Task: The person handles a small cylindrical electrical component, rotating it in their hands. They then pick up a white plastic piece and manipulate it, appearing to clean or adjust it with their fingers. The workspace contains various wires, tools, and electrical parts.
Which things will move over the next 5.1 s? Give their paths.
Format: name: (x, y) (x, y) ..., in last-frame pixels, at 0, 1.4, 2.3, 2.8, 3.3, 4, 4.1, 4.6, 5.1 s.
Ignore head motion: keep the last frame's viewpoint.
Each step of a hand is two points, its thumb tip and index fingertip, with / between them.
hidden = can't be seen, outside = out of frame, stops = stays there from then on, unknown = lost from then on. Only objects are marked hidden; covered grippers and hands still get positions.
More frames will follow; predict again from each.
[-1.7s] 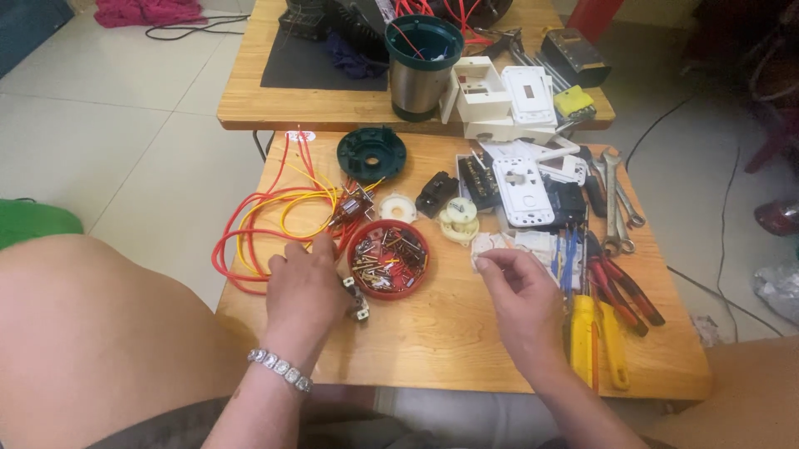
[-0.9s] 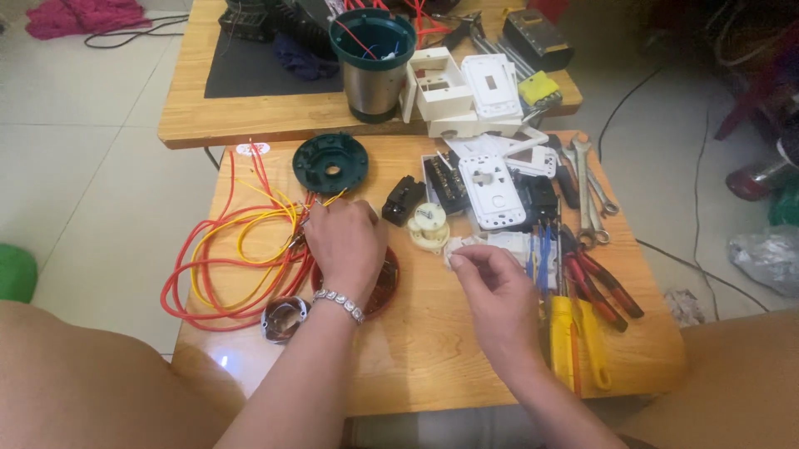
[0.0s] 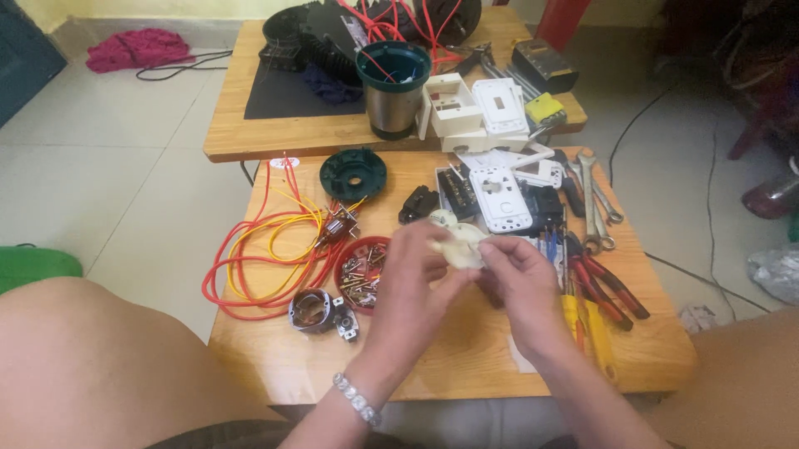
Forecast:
white plastic disc with center hole: (461, 247) (468, 278) (455, 264) (473, 277) (454, 265) (463, 275) (472, 277) (452, 258) (451, 258)
left hand: (482, 275)/(449, 245) (454, 255)/(474, 251) (449, 253)/(454, 235) (466, 266)/(473, 245) (441, 250)/(454, 239) (449, 253)/(463, 246) (461, 258)/(474, 247) (439, 246)/(448, 234) (441, 246)/(448, 228)
right hand: (484, 252)/(483, 246) (470, 259)/(470, 253) (471, 266)/(468, 260) (467, 260)/(466, 254) (472, 264)/(462, 257) (460, 264)/(458, 263) (469, 257)/(467, 254) (457, 266)/(456, 262) (463, 269)/(463, 266)

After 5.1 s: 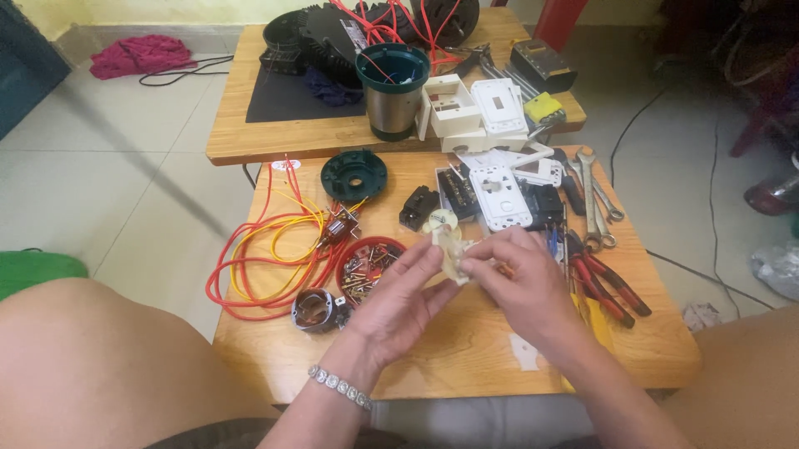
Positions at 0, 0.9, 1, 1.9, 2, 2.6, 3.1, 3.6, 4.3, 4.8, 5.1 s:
white plastic disc with center hole: (452, 256) (452, 255) (452, 255) (452, 263) (457, 268) (463, 255) (458, 255) (447, 242) (444, 266) (445, 266) (445, 279)
left hand: (442, 243)/(449, 227) (439, 245)/(449, 231) (438, 241)/(451, 230) (441, 245)/(464, 246) (452, 256)/(469, 249) (465, 260)/(470, 248) (449, 272)/(456, 280) (424, 234)/(461, 231) (414, 240)/(453, 237) (415, 239)/(457, 237) (424, 247)/(471, 249)
right hand: (464, 267)/(464, 264) (467, 261)/(467, 262) (461, 263)/(461, 261) (468, 263)/(472, 259) (479, 254)/(481, 250) (476, 258)/(475, 253) (474, 259)/(469, 249) (466, 265)/(466, 250) (456, 268)/(461, 257) (464, 264)/(467, 256) (445, 272)/(447, 261)

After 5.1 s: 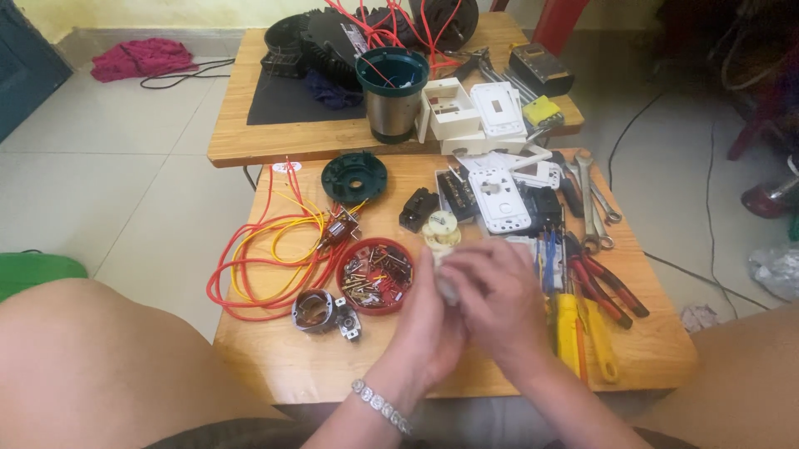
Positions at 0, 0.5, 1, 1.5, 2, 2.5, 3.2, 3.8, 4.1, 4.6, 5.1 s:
white plastic disc with center hole: (444, 279) (453, 283) (434, 263) (438, 262) (433, 263) (457, 279) (442, 266) (436, 261) (450, 269) (457, 260) (459, 263)
left hand: (424, 248)/(470, 250) (431, 251)/(476, 262) (404, 241)/(452, 248) (411, 239)/(462, 245) (400, 241)/(440, 236) (427, 253)/(466, 250) (409, 241)/(458, 238) (403, 236)/(449, 233) (426, 242)/(471, 250) (449, 239)/(483, 258) (447, 239)/(482, 257)
right hand: (445, 273)/(446, 261) (455, 270)/(446, 257) (441, 287)/(432, 269) (445, 289)/(440, 279) (454, 279)/(453, 255) (465, 265)/(464, 254) (461, 274)/(459, 262) (460, 274)/(456, 261) (459, 275)/(450, 261) (473, 254)/(465, 247) (478, 256)/(470, 251)

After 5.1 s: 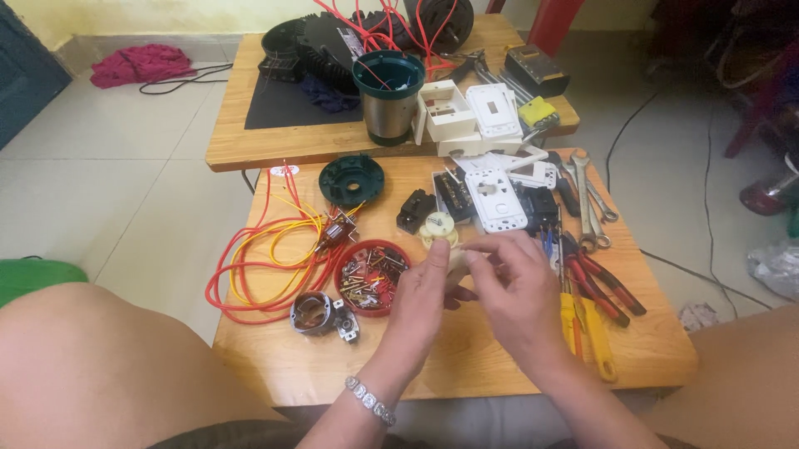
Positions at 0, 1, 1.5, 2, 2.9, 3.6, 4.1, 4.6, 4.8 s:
left hand: (442, 239)/(477, 257) (452, 253)/(452, 253) (447, 257)/(442, 250) (467, 279)/(462, 271) (465, 273)/(461, 267) (457, 261)/(453, 255) (470, 281)/(458, 268) (475, 280)/(466, 278) (468, 278)/(465, 274)

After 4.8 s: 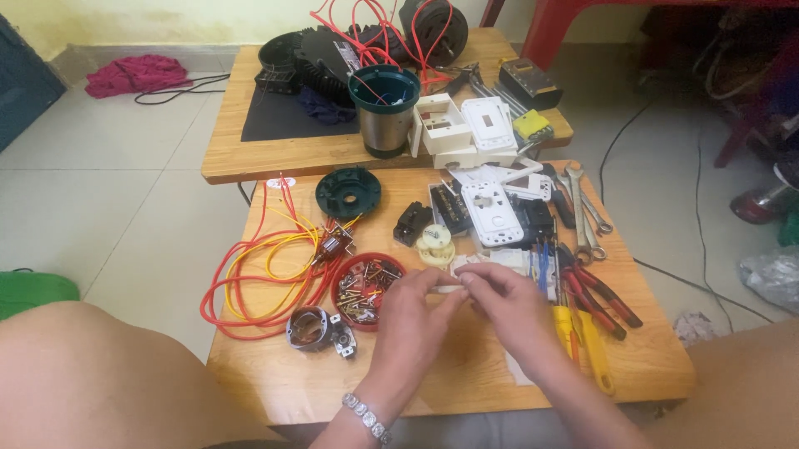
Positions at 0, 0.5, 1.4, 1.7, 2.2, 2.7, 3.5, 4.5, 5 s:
left hand: (463, 292)/(461, 287) (459, 285)/(455, 282) (460, 297)/(459, 290) (459, 284)/(455, 284) (466, 299)/(466, 296) (453, 279)/(456, 281) (434, 266)/(451, 261) (455, 271)/(464, 272) (448, 277)/(445, 270)
right hand: (465, 279)/(455, 273) (474, 275)/(468, 267) (469, 279)/(461, 283) (467, 276)/(456, 281) (472, 279)/(463, 288) (474, 270)/(462, 266) (474, 268)/(468, 271) (477, 274)/(467, 262) (465, 277)/(457, 261)

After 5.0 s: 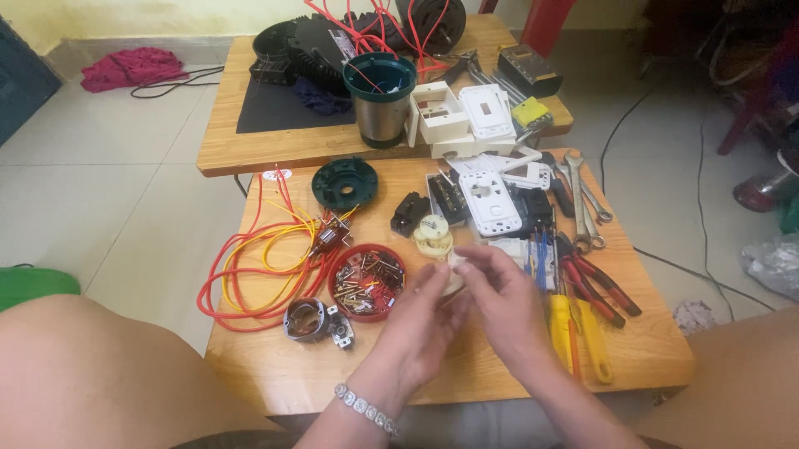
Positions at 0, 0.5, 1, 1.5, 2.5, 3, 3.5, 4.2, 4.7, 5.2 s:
white plastic disc with center hole: (452, 274) (423, 276) (427, 278) (426, 275) (424, 280) (436, 285) (446, 277) (445, 276) (453, 286) (462, 280)
left hand: (446, 268)/(443, 261) (420, 273)/(415, 261) (424, 274)/(422, 264) (420, 274)/(421, 264) (422, 276)/(421, 265) (433, 285)/(443, 269) (450, 263)/(443, 254) (452, 292)/(438, 253) (451, 280)/(469, 282) (468, 292)/(459, 258)
right hand: (463, 267)/(455, 251) (446, 277)/(440, 272) (448, 278)/(442, 271) (444, 284)/(440, 258) (446, 282)/(448, 276) (459, 279)/(462, 271) (456, 278)/(452, 277) (452, 303)/(447, 295) (454, 280)/(450, 273) (468, 283)/(465, 283)

